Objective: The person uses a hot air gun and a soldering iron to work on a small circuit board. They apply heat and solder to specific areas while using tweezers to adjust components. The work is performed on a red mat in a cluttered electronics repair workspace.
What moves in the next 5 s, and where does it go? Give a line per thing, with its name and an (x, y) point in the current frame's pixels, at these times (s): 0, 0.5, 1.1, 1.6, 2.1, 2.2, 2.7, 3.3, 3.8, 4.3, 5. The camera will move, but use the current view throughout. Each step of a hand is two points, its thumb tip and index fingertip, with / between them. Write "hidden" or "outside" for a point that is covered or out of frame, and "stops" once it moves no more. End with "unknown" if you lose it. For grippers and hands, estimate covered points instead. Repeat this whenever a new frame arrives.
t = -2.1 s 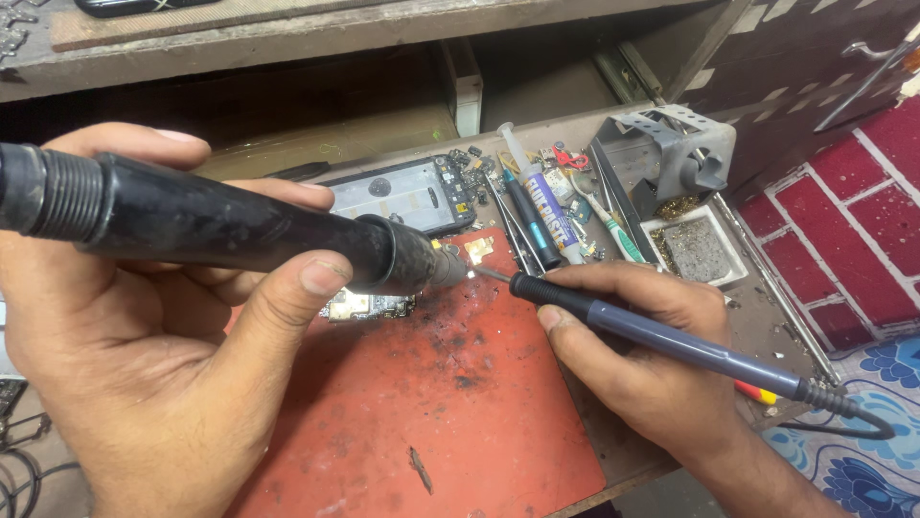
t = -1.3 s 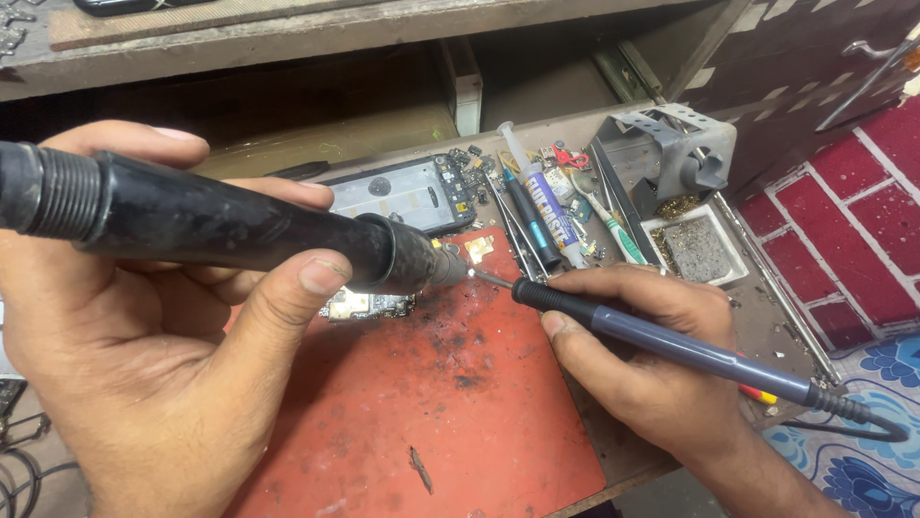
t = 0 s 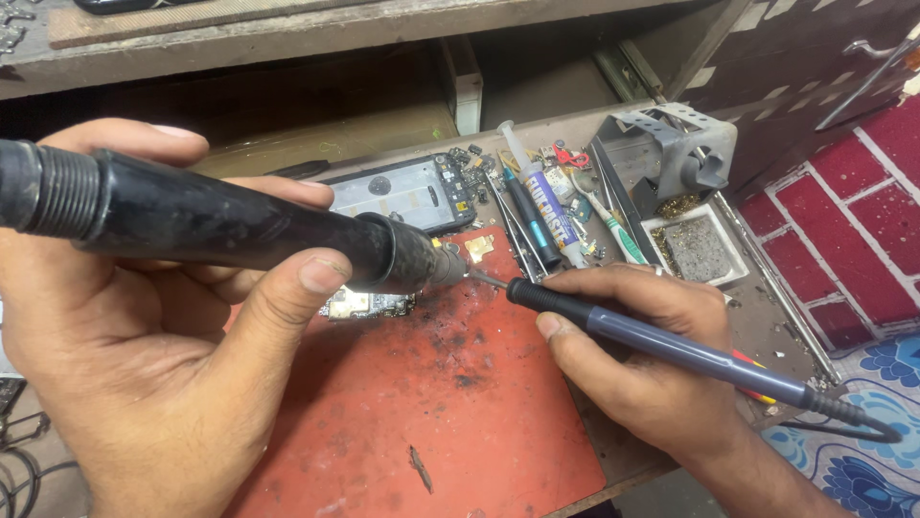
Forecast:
black hot air gun: (252, 229) (248, 227) (244, 227) (238, 226) (235, 225) (236, 225) (234, 224) (206, 201) (447, 125) (421, 129) (327, 135)
blue-handled soldering iron: (648, 338) (647, 337) (646, 337) (646, 337) (645, 336) (644, 338) (644, 339) (769, 272) (907, 189) (822, 173) (803, 208)
left hand: (335, 246)/(172, 138) (331, 249)/(172, 148) (329, 245)/(169, 141) (324, 245)/(164, 144) (325, 240)/(159, 133) (323, 242)/(162, 140) (319, 239)/(156, 136) (326, 232)/(150, 120) (538, 171)/(395, 1) (522, 162)/(376, 27) (412, 184)/(263, 50)
right hand: (551, 321)/(548, 281) (549, 319)/(545, 279) (549, 319)/(545, 279) (547, 319)/(544, 280) (547, 321)/(543, 281) (547, 322)/(542, 279) (547, 325)/(542, 283) (687, 254)/(685, 220) (832, 158)/(833, 170) (716, 163)/(723, 168) (684, 289)/(704, 315)

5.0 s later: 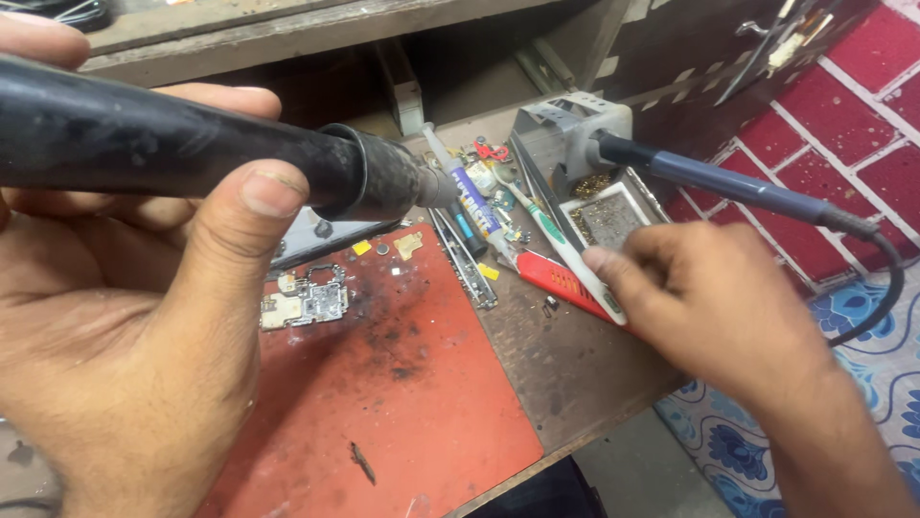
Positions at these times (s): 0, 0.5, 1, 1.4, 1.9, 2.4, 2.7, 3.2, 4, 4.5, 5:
black hot air gun: (172, 147) (13, 214) outside outside outside outside outside outside outside outside outside
metal tweezers: (457, 242) (441, 231) (446, 220) (449, 146) (462, 202) (459, 218) (456, 220) (461, 227) (461, 243) (410, 244) (402, 274)
tiny square chip: (395, 270) (395, 270) (395, 270) (395, 270) (395, 270) (395, 270) (384, 288) (385, 296) (382, 298) (327, 303) (322, 315)
left hand: (269, 185)/(93, 71) (147, 240)/outside (90, 266)/outside (83, 274)/outside (52, 301)/outside (58, 299)/outside (59, 304)/outside (56, 294)/outside (39, 297)/outside (35, 327)/outside (57, 336)/outside
right hand: (604, 262)/(628, 285) (462, 264)/(484, 243) (477, 251)/(474, 231) (457, 204)/(449, 191) (448, 238)/(448, 204) (438, 255)/(437, 224) (437, 256)/(436, 224) (446, 268)/(446, 223) (442, 280)/(437, 243) (391, 279)/(388, 239) (383, 308)/(377, 268)

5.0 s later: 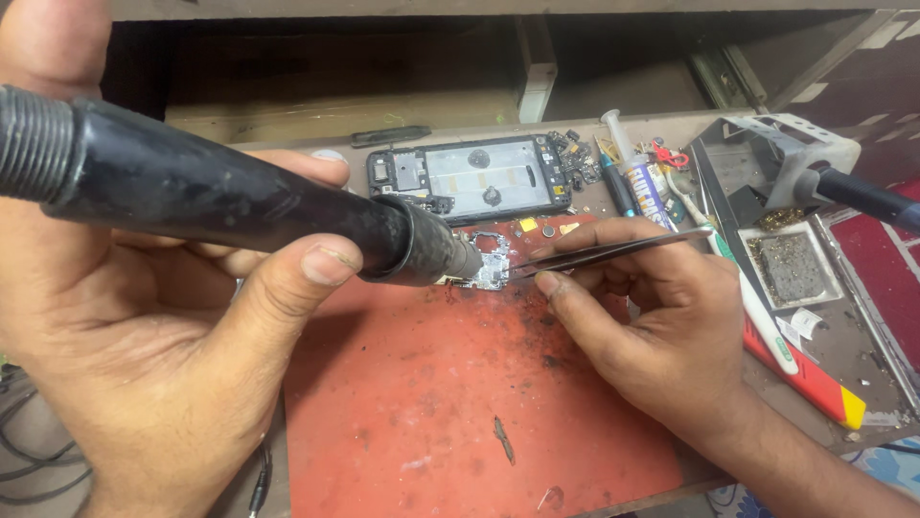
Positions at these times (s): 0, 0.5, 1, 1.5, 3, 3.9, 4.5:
black hot air gun: (237, 201) (249, 201) (258, 205) (269, 211) (260, 207) (224, 199) (204, 196)
left hand: (342, 227)/(182, 113) (351, 233)/(119, 54) (362, 240)/(109, 46) (368, 244)/(127, 39) (348, 251)/(134, 72) (325, 245)/(207, 191) (318, 244)/(178, 157)
right hand: (558, 282)/(564, 240) (555, 280)/(562, 242) (555, 280)/(562, 245) (553, 279)/(561, 248) (553, 283)/(556, 246) (550, 285)/(547, 249) (562, 280)/(569, 247)

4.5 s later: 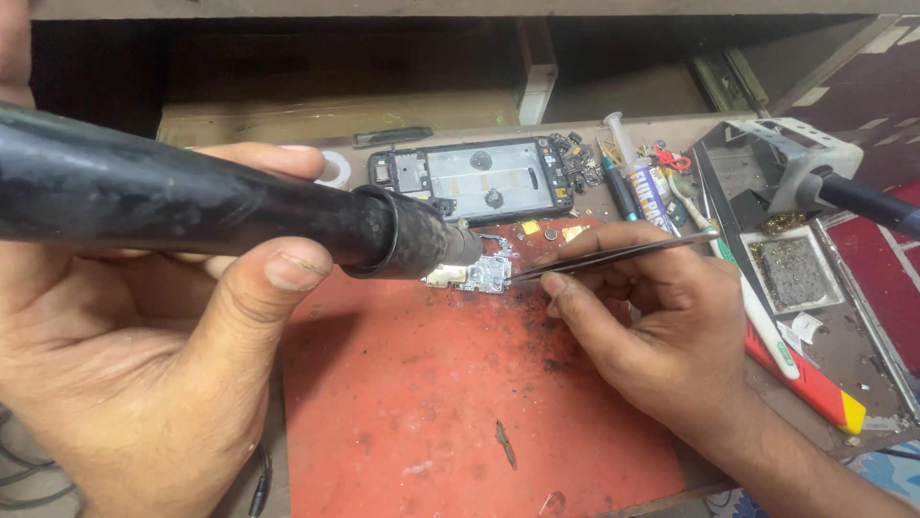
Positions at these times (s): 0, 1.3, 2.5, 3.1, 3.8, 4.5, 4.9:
black hot air gun: (194, 201) (208, 220) (260, 225) (185, 207) (202, 209) stops
metal tweezers: (611, 255) (626, 233) (595, 258) (608, 259) (602, 266) stops
left hand: (311, 250)/(167, 161) (321, 257)/(195, 182) (339, 253)/(79, 50) (275, 228)/(20, 72) (302, 225)/outside (296, 221)/outside (302, 224)/outside
right hand: (562, 283)/(568, 250) (585, 260)/(583, 228) (553, 284)/(550, 257) (570, 283)/(568, 255) (562, 295)/(556, 261) stops

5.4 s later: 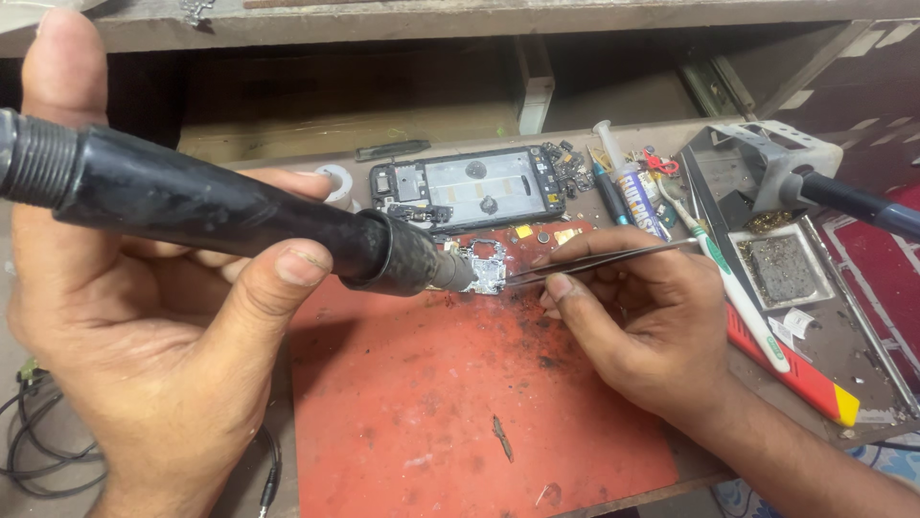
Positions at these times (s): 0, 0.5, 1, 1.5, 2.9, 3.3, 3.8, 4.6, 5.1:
left hand: (320, 231)/(65, 61) (322, 225)/(62, 47) (319, 227)/(70, 54) (326, 230)/(83, 70) (313, 235)/(108, 97) (314, 242)/(78, 108) (309, 237)/(49, 70) (317, 231)/(40, 63) (315, 233)/(62, 74)
right hand: (563, 284)/(559, 255) (561, 289)/(557, 256) (562, 289)/(558, 260) (563, 281)/(556, 252) (553, 282)/(550, 256) (553, 282)/(549, 254) (552, 277)/(549, 250) (547, 282)/(540, 257) (553, 282)/(550, 264)

